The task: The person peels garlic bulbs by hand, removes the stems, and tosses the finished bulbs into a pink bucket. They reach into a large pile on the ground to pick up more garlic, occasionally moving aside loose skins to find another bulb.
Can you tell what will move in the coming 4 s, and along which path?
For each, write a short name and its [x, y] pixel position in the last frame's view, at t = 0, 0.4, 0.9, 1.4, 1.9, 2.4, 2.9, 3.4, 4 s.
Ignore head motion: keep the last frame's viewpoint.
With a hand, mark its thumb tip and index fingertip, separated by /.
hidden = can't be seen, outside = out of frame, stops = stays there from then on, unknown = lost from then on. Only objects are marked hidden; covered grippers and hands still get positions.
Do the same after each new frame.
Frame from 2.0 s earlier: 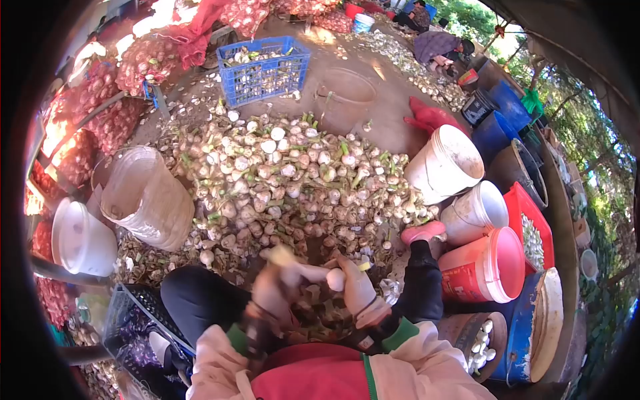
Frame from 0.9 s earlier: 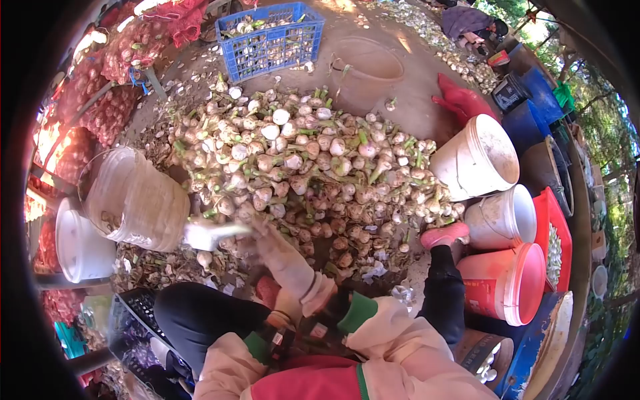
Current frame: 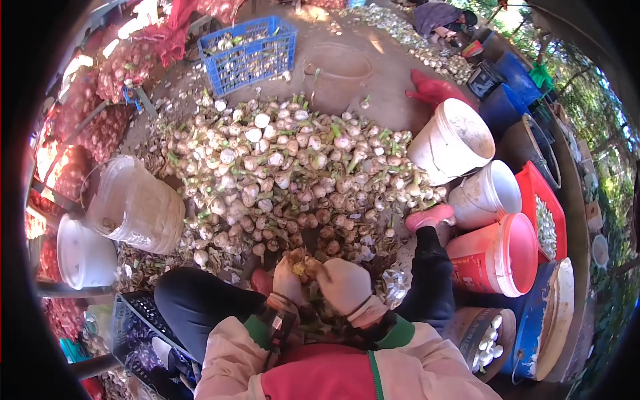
garlic bulb with stem: [305, 268] [340, 284] [357, 285] [342, 290] [339, 285] [481, 310] hidden hidden hidden
garlic bulb with stem: hidden hidden hidden hidden hidden hidden hidden [318, 260] [331, 292]
left hand: [288, 251]/[305, 254] [330, 275]/[337, 263] [345, 292]/[351, 288] [239, 253]/[250, 251] [286, 255]/[293, 244] [350, 298]/[352, 303] [321, 287]/[323, 294] [310, 257]/[321, 255] [318, 273]/[329, 275]
right hand: [319, 268]/[327, 274] [348, 307]/[363, 279] [361, 285]/[359, 273] [349, 287]/[337, 272] [356, 293]/[351, 285] [481, 318]/[485, 311] [324, 237]/[322, 232] [327, 259]/[330, 251] [354, 298]/[360, 306]

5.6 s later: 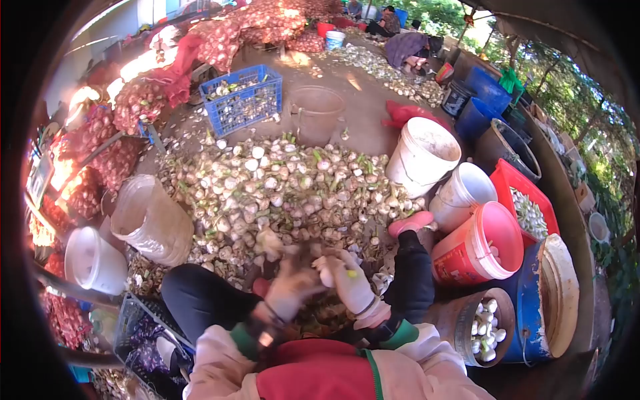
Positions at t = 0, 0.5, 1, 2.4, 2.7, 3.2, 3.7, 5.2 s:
garlic bulb with stem: [328, 274] [301, 265] [140, 213] hidden hidden hidden hidden hidden
garlic bulb with thick green stem: hidden hidden hidden [328, 260] [297, 256] [284, 255] [313, 245] [281, 255]
left hand: [297, 266]/[306, 255] [263, 256]/[270, 255] [291, 282]/[293, 281] [306, 251]/[314, 247] [286, 255]/[293, 266] [261, 256]/[273, 263] [307, 262]/[310, 259] [266, 262]/[266, 258]
right hand: [329, 263]/[328, 254] [317, 266]/[312, 264] [224, 216]/[227, 204] [322, 275]/[337, 241] [303, 270]/[300, 245] [280, 265]/[284, 248] [317, 244]/[312, 240] [290, 252]/[284, 244]

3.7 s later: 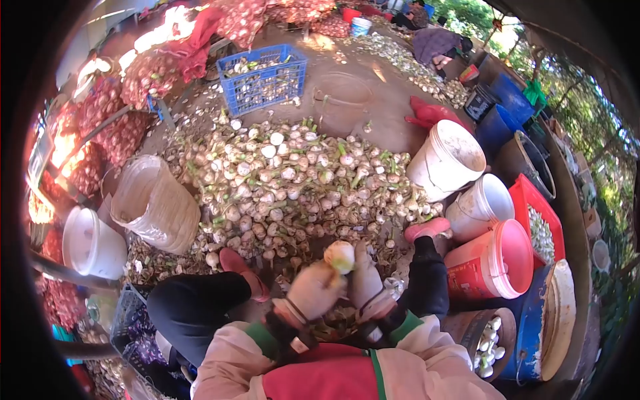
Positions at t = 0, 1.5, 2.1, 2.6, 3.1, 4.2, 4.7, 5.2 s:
garlic bulb with thick green stem: [339, 257] [303, 266] [367, 261] [380, 272] hidden hidden hidden hidden
garlic bulb with stem: hidden hidden hidden hidden hidden [394, 233] [343, 257] [363, 266]
left hand: [333, 277]/[336, 274] [287, 273]/[286, 268] [356, 273]/[355, 267] [365, 260]/[363, 256] [352, 260]/[350, 260] [352, 273]/[349, 273] [340, 252]/[339, 246] [351, 255]/[357, 249]
right hand: [344, 257]/[336, 249] [314, 264]/[306, 253] [383, 256]/[363, 257] [397, 265]/[385, 263] [453, 194]/[461, 191] [390, 236]/[399, 226] [362, 255]/[369, 265] [361, 282]/[377, 250]

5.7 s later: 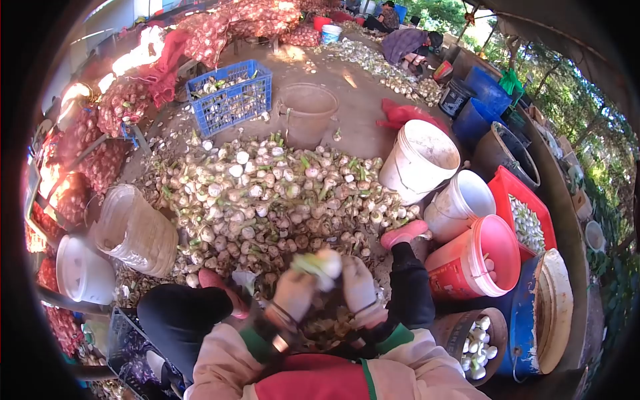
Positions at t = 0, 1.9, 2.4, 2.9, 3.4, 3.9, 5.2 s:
garlic bulb with green stem: hidden [336, 205] [291, 254] [279, 285] [316, 284] [310, 283] [382, 266]
left hand: [314, 276]/[322, 266] [307, 286]/[309, 288] [278, 263]/[293, 259] [267, 273]/[282, 271] [304, 282]/[309, 285] [317, 303]/[323, 294] [318, 282]/[324, 279]
right hand: [340, 261]/[337, 258] [331, 211]/[344, 199] [305, 259]/[309, 248] [305, 304]/[316, 302] [323, 295]/[325, 273] [319, 271]/[302, 279] [399, 265]/[401, 255]

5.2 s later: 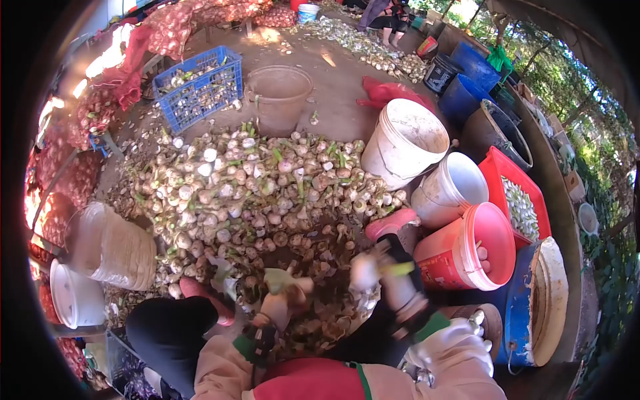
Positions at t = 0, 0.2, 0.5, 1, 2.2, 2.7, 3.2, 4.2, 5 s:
garlic bulb with green stem: [365, 271] [492, 186] [485, 143] hidden [318, 112] stops
garlic bulb with stem: hidden hidden hidden [288, 265] [308, 292] [313, 308] [298, 335] hidden hidden
left hand: [296, 291]/[304, 287] [316, 331]/[318, 325] [307, 298]/[302, 307] [279, 261]/[283, 257] [299, 312]/[307, 304] [260, 311]/[267, 287] [244, 316]/[254, 304] [259, 170]/[258, 152] [266, 148]/[258, 154]
right hand: [384, 267]/[386, 256] [486, 191]/[476, 190] [360, 196]/[364, 189] [292, 264]/[291, 257] [311, 285]/[309, 276] [317, 294]/[299, 289] [317, 344]/[316, 333] [379, 126]/[382, 126] [317, 108]/[322, 106]

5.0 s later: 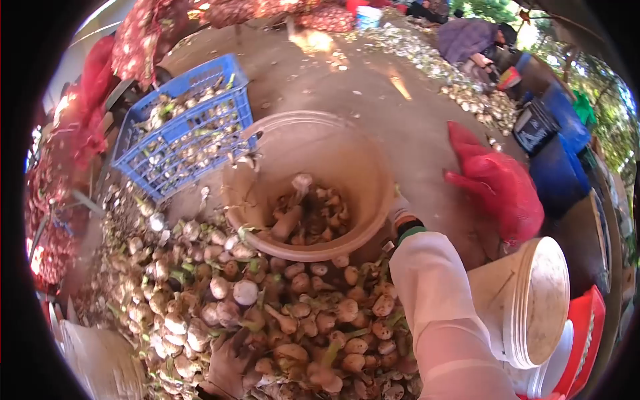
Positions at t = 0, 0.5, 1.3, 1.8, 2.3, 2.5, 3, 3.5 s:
garlic bulb with green stem: [397, 255] [408, 313] hidden hidden hidden hidden hidden hidden
left hand: [267, 373]/[257, 355] [268, 373]/[262, 337] unknown
right hand: [384, 187]/[392, 182] [406, 327]/[415, 298] outside outside outside outside outside unknown

